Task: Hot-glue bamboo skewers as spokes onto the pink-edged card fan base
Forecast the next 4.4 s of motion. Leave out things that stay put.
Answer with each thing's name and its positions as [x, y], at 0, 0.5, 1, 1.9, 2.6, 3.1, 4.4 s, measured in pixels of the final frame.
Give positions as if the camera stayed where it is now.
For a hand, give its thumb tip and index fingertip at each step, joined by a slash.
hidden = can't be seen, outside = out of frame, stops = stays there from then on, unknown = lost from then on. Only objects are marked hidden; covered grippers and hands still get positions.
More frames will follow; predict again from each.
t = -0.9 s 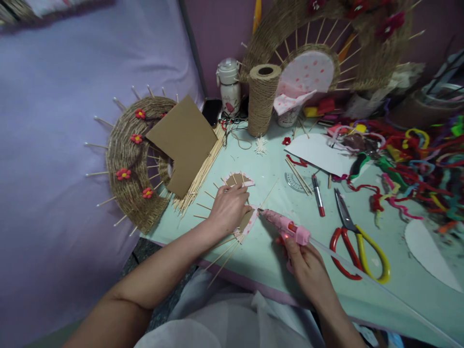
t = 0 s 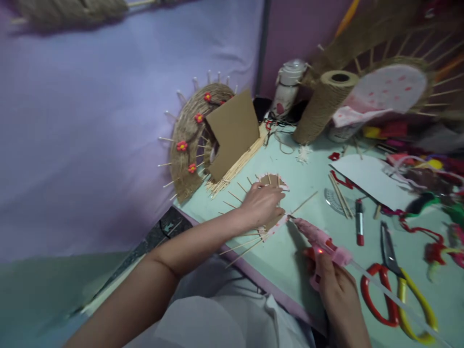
pink hot glue gun: [321, 246] [327, 250] [336, 239] [324, 230] stops
left hand: [283, 208]/[282, 204] [267, 236]/[271, 220] [249, 222]/[253, 208] [247, 203]/[250, 204] [246, 205]/[247, 208] [247, 211]/[248, 215] [247, 213]/[248, 216]
right hand: [319, 249]/[302, 258] [322, 249]/[307, 253] [346, 247]/[310, 235] [337, 239]/[300, 228] [338, 238]/[300, 227] stops

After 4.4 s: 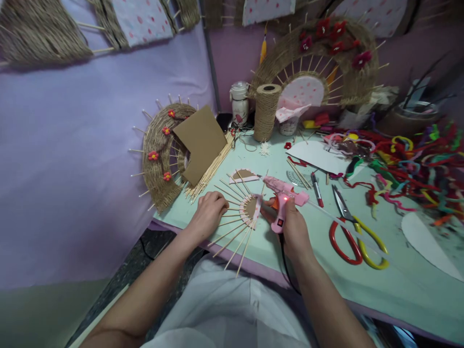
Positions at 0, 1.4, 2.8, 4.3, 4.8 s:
pink hot glue gun: [284, 195] [285, 196] [289, 198] [296, 202] [296, 202]
left hand: [226, 207]/[228, 210] [226, 203]/[227, 208] [227, 201]/[231, 199] [244, 200]/[253, 198] [244, 199]/[252, 196]
right hand: [291, 195]/[270, 202] [292, 196]/[270, 201] [297, 197]/[275, 202] [304, 203]/[280, 207] [303, 204]/[280, 208]

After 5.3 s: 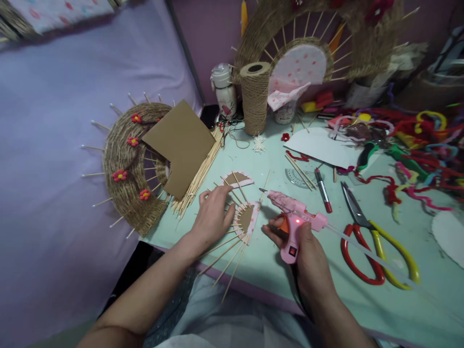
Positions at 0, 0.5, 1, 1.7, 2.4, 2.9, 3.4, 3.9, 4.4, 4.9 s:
pink hot glue gun: [296, 215] [285, 212] stops
left hand: [232, 203]/[235, 190] [234, 202]/[238, 185] [234, 201]/[238, 186] [240, 204]/[239, 186] [245, 201]/[249, 180] [246, 202]/[246, 184] [245, 203]/[244, 188] [246, 203]/[246, 187] [246, 203]/[244, 191] [247, 203]/[242, 193]
right hand: [306, 217]/[277, 220] [292, 214]/[266, 221] stops

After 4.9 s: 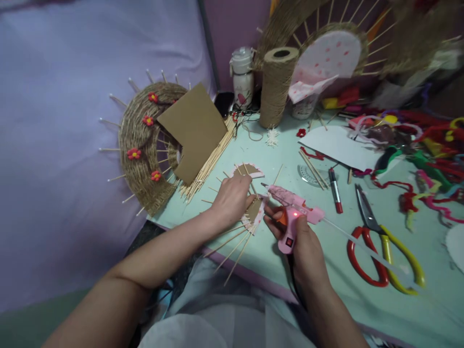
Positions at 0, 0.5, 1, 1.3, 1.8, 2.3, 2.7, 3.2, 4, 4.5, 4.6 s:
left hand: [255, 195]/[251, 185] [253, 187]/[259, 174] [250, 193]/[259, 193] [247, 194]/[258, 194] [251, 193]/[259, 191] [251, 193]/[260, 189] [249, 190]/[258, 188] [250, 192]/[257, 189] [254, 192]/[263, 183] [249, 191]/[260, 183] [249, 191]/[259, 183]
right hand: [302, 210]/[275, 216] [306, 211]/[279, 217] [309, 212]/[281, 215] [308, 211]/[280, 215] [307, 210]/[279, 216] [302, 208]/[275, 209] [302, 208]/[275, 207] [301, 208]/[276, 206] [303, 209]/[274, 209] [309, 210]/[280, 211] [310, 209]/[281, 212]

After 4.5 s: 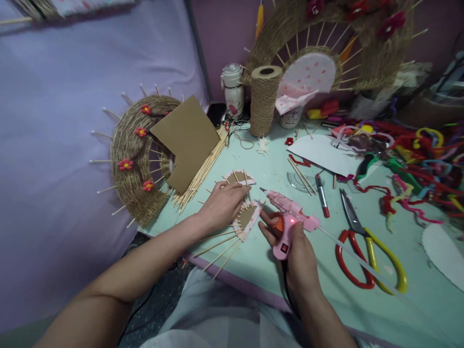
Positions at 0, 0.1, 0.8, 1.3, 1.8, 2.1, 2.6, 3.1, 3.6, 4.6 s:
pink hot glue gun: [291, 215] [292, 214] [287, 206] [287, 206] [287, 207] [287, 207] [286, 207] [294, 208] [300, 209] [299, 209]
left hand: [242, 198]/[252, 190] [241, 199]/[251, 191] [238, 202]/[248, 197] [242, 199]/[250, 194] [243, 201]/[251, 195] [244, 201]/[251, 197] [250, 197]/[253, 196] [247, 198]/[252, 180] stops
right hand: [298, 216]/[271, 218] [298, 216]/[272, 219] [295, 206]/[269, 210] [294, 207]/[270, 214] [294, 208]/[270, 213] [293, 208]/[270, 214] [293, 208]/[270, 213] [302, 210]/[277, 213] [307, 212]/[281, 215] [305, 212]/[280, 215]

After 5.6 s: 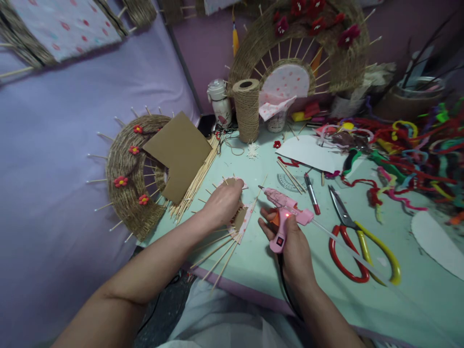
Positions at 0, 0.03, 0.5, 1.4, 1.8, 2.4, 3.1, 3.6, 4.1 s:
left hand: [236, 202]/[242, 189] [236, 202]/[242, 189] [236, 202]/[242, 189] [236, 202]/[242, 189] [235, 201]/[242, 189] [236, 202]/[242, 189] [235, 188]/[236, 186] [217, 169]/[224, 175] [196, 102]/[199, 113]

